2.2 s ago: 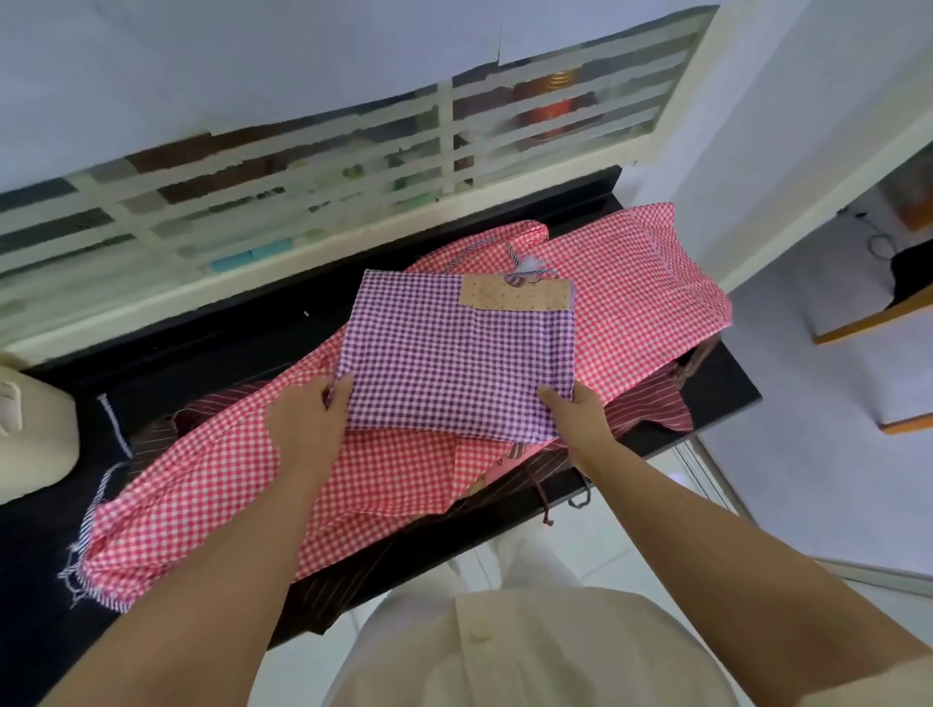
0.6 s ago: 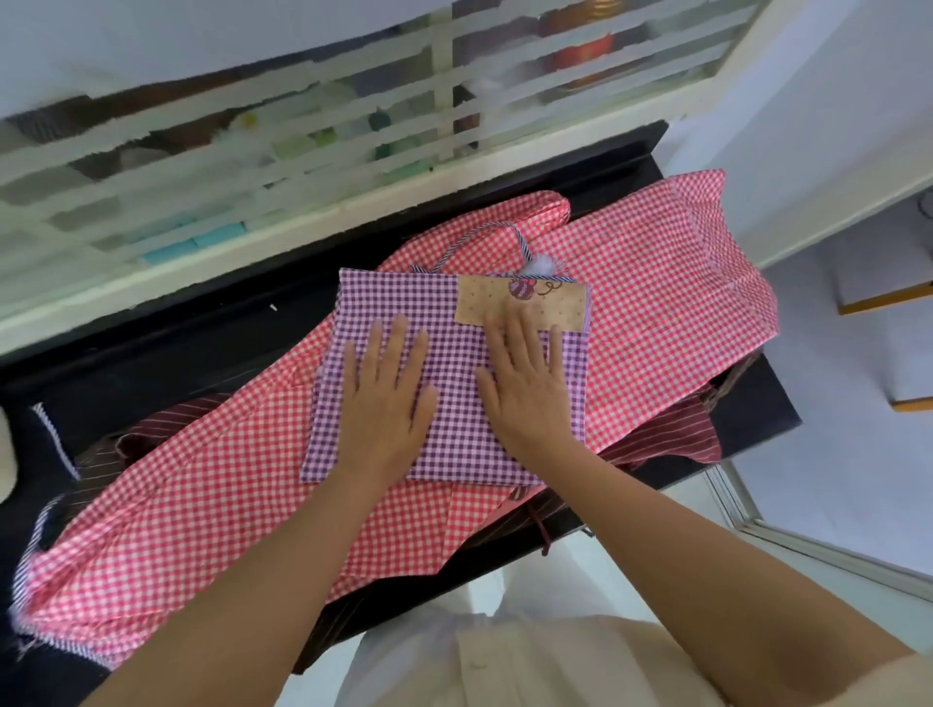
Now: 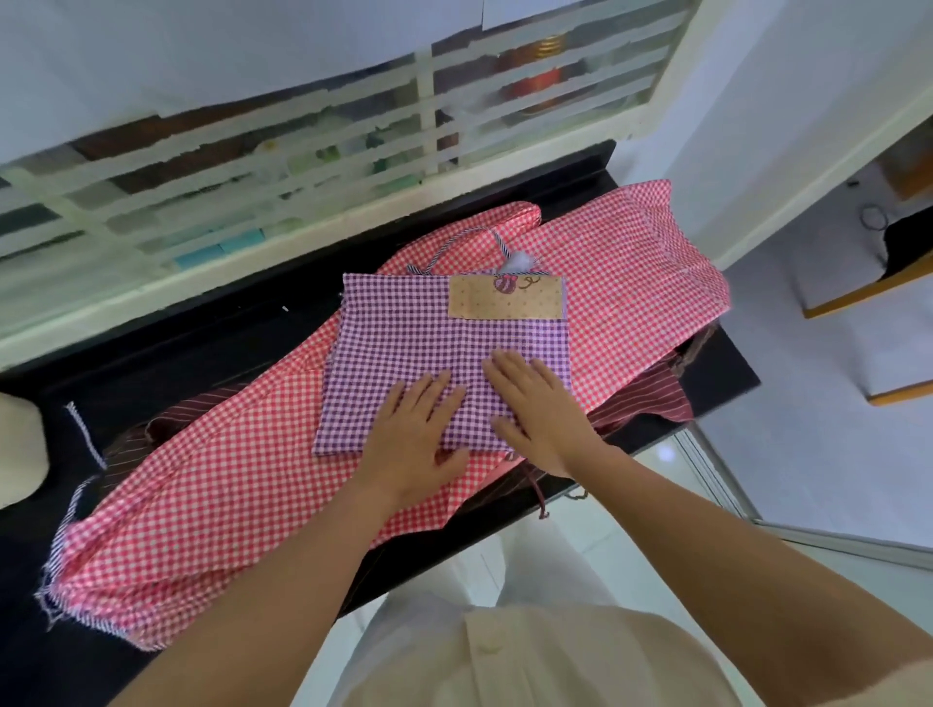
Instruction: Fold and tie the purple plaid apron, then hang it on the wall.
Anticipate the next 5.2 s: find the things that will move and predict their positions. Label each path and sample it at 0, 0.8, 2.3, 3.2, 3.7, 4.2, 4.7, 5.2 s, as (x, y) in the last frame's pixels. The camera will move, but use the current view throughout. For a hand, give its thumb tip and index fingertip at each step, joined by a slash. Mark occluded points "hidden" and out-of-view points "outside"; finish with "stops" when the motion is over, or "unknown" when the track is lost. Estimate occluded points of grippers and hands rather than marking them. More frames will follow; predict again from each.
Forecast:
purple plaid apron: (445, 361) (455, 345) (449, 331) (447, 331) (444, 334) (452, 326) (460, 324) (483, 303)
left hand: (463, 447)/(455, 394) (441, 396)/(436, 404) (463, 342)/(447, 302) (361, 356)/(325, 349) (388, 332)/(376, 357) (373, 336)/(350, 349) (406, 339)/(397, 338) (449, 306)/(448, 309)
right hand: (490, 413)/(489, 360) (546, 372)/(540, 363) (475, 286)/(475, 237) (443, 333)/(444, 292) (426, 349)/(406, 305) (425, 322)/(429, 285) (431, 307)/(433, 282) (467, 316)/(464, 311)

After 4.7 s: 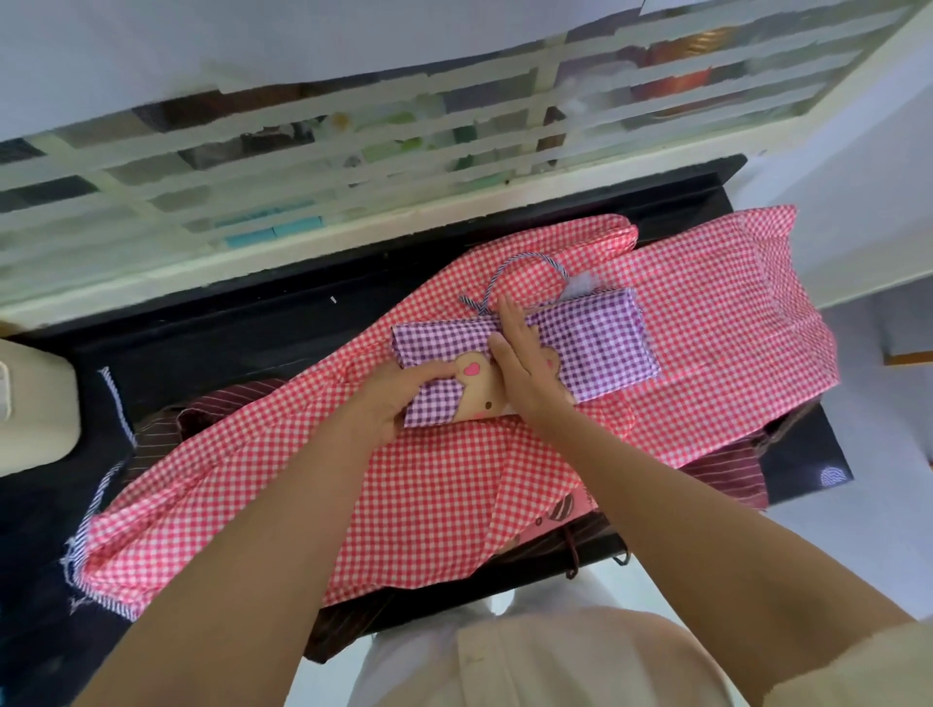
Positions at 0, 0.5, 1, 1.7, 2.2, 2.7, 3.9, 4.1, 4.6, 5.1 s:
purple plaid apron: (525, 359) (558, 345) (590, 330) (584, 344) (577, 382) (573, 402) (563, 401) (569, 393) (564, 379) (558, 382)
left hand: (463, 370)/(451, 360) (520, 347)/(519, 354) (634, 322)/(617, 333) (563, 323)/(560, 292) (565, 384)/(562, 364) (563, 397)/(560, 395) (540, 453)/(563, 405) (543, 427)/(554, 385) (561, 367)/(540, 346) (547, 375)/(548, 358)
right hand: (495, 334)/(501, 302) (535, 354)/(531, 343) (651, 333)/(618, 338) (632, 342)/(610, 340) (601, 361)/(596, 354) (592, 388)/(577, 417) (543, 472)/(568, 401) (565, 438)/(576, 396) (576, 365)/(600, 348) (562, 392)/(563, 376)

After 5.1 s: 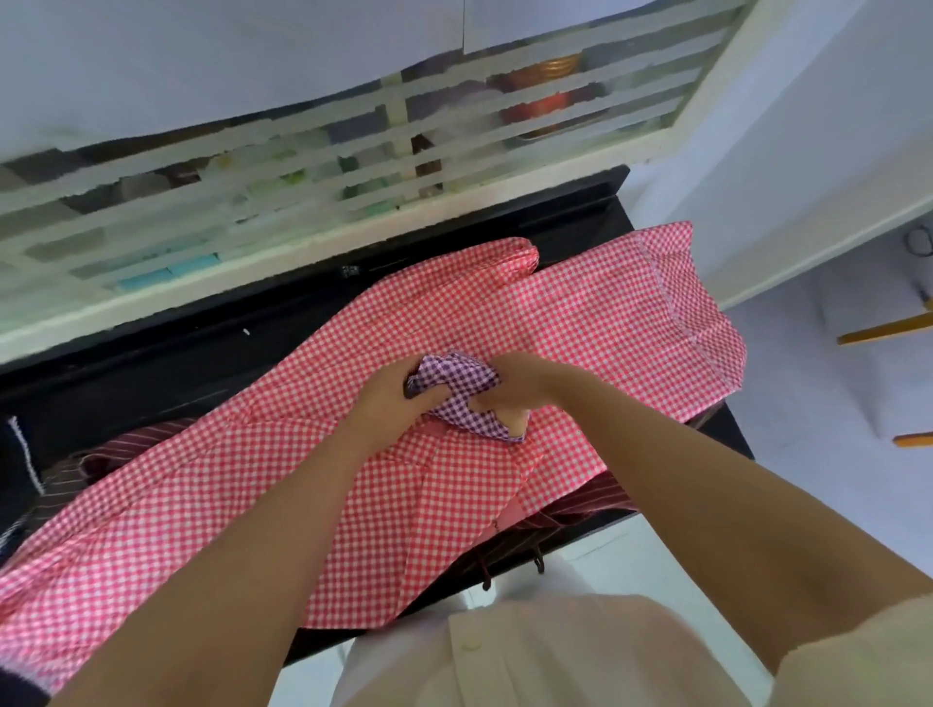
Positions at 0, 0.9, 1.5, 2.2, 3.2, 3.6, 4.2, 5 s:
purple plaid apron: (464, 394) (487, 357) (419, 493) (441, 660) outside outside outside outside
left hand: (448, 388)/(451, 371) (518, 348)/(495, 339) (451, 482)/(424, 463) (471, 691)/(463, 642) outside outside outside outside/(529, 702)
right hand: (467, 402)/(475, 387) (489, 370)/(486, 328) (467, 433)/(453, 425) (548, 492)/(568, 527) (702, 579)/(687, 551) outside/(558, 695) (612, 674)/(633, 706) outside

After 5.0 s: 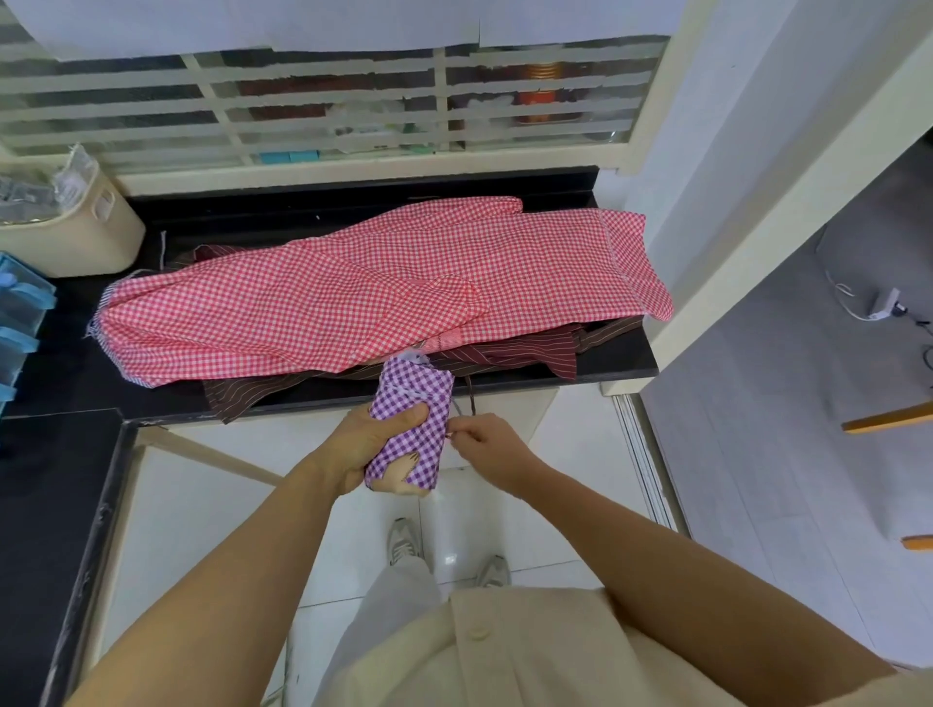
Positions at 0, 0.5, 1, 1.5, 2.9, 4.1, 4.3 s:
purple plaid apron: (410, 423) (450, 399) (485, 354) (476, 451) (462, 290) (427, 281) (425, 278)
left hand: (430, 413)/(423, 406) (399, 344)/(423, 364) (446, 397)/(444, 418) (490, 402)/(482, 409) (421, 294)/(415, 313) (457, 261)/(454, 270) (453, 265)/(457, 270)
right hand: (454, 431)/(449, 451) (452, 400)/(442, 402) (491, 351)/(474, 351) (463, 444)/(473, 426) (464, 290)/(480, 325) (457, 271)/(468, 283) (459, 246)/(468, 264)

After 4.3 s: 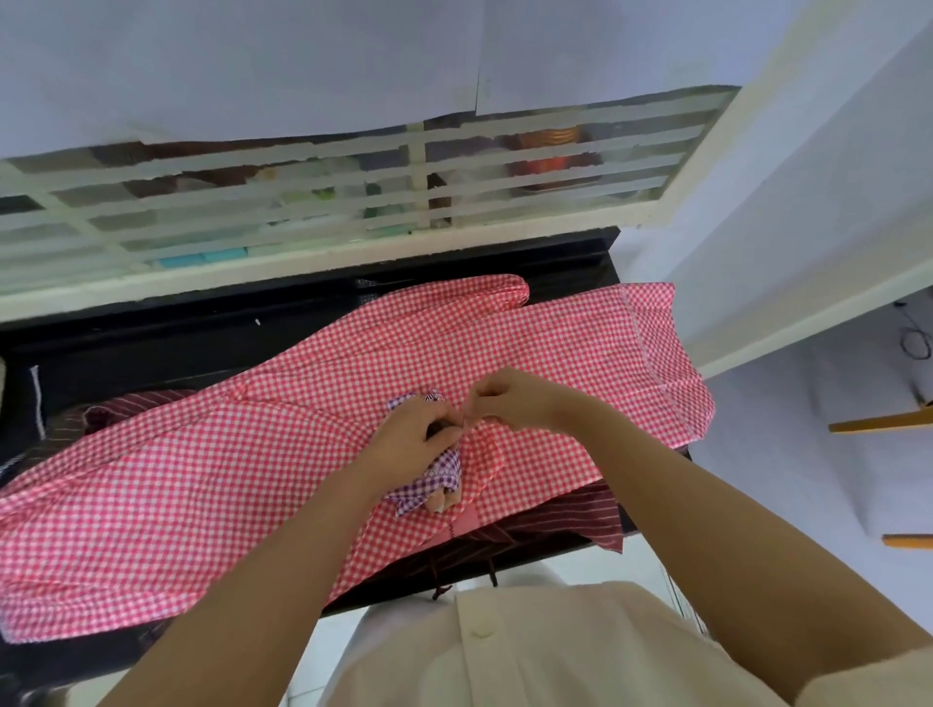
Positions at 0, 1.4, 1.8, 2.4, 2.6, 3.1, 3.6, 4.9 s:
left hand: (459, 426)/(464, 429) (426, 433)/(427, 398) (426, 440)/(434, 434) (419, 430)/(415, 460) (418, 425)/(426, 454) (406, 412)/(429, 433) (437, 427)/(435, 445) (433, 422)/(429, 432)
right hand: (466, 404)/(479, 423) (434, 431)/(437, 434) (441, 433)/(431, 451) (435, 438)/(430, 448) (436, 435)/(429, 437) (452, 432)/(445, 426) (449, 395)/(431, 380) (446, 426)/(440, 420)

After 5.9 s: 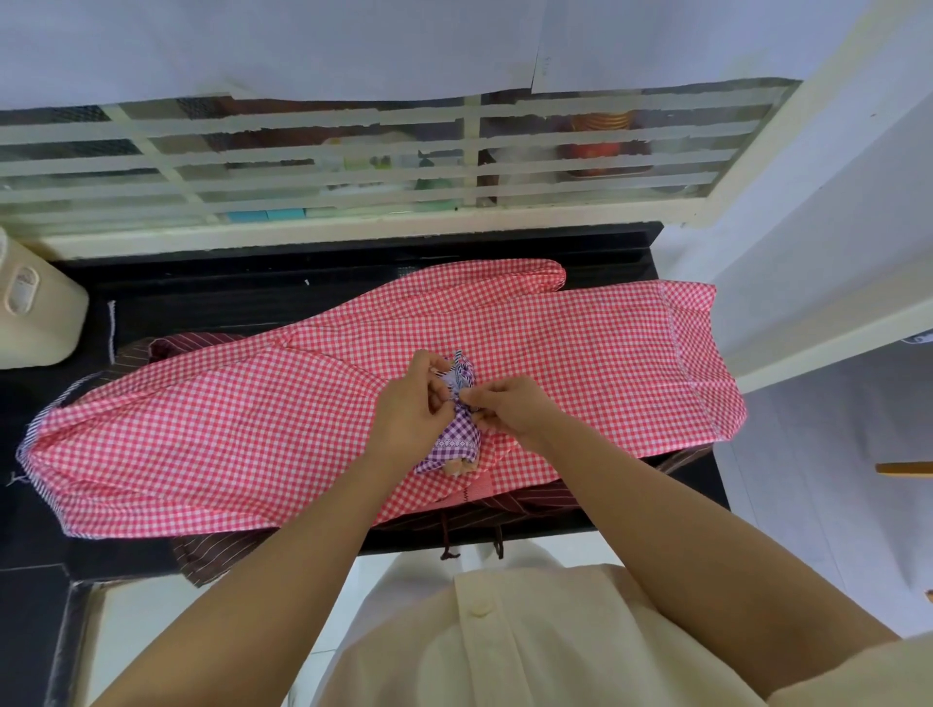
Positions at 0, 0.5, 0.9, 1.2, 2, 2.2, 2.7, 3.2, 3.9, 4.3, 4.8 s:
purple plaid apron: (449, 415) (450, 416) (450, 416) (449, 416) (314, 424) (234, 443) outside hidden hidden hidden hidden
left hand: (447, 404)/(447, 371) (443, 400)/(452, 394) (453, 399)/(448, 405) (440, 402)/(440, 406) (295, 453)/(319, 425) (183, 486)/(182, 471) outside unknown
right hand: (461, 396)/(464, 402) (463, 401)/(466, 418) (469, 399)/(466, 404) (484, 394)/(488, 392) (341, 434)/(335, 435) (236, 454)/(243, 430) outside unknown

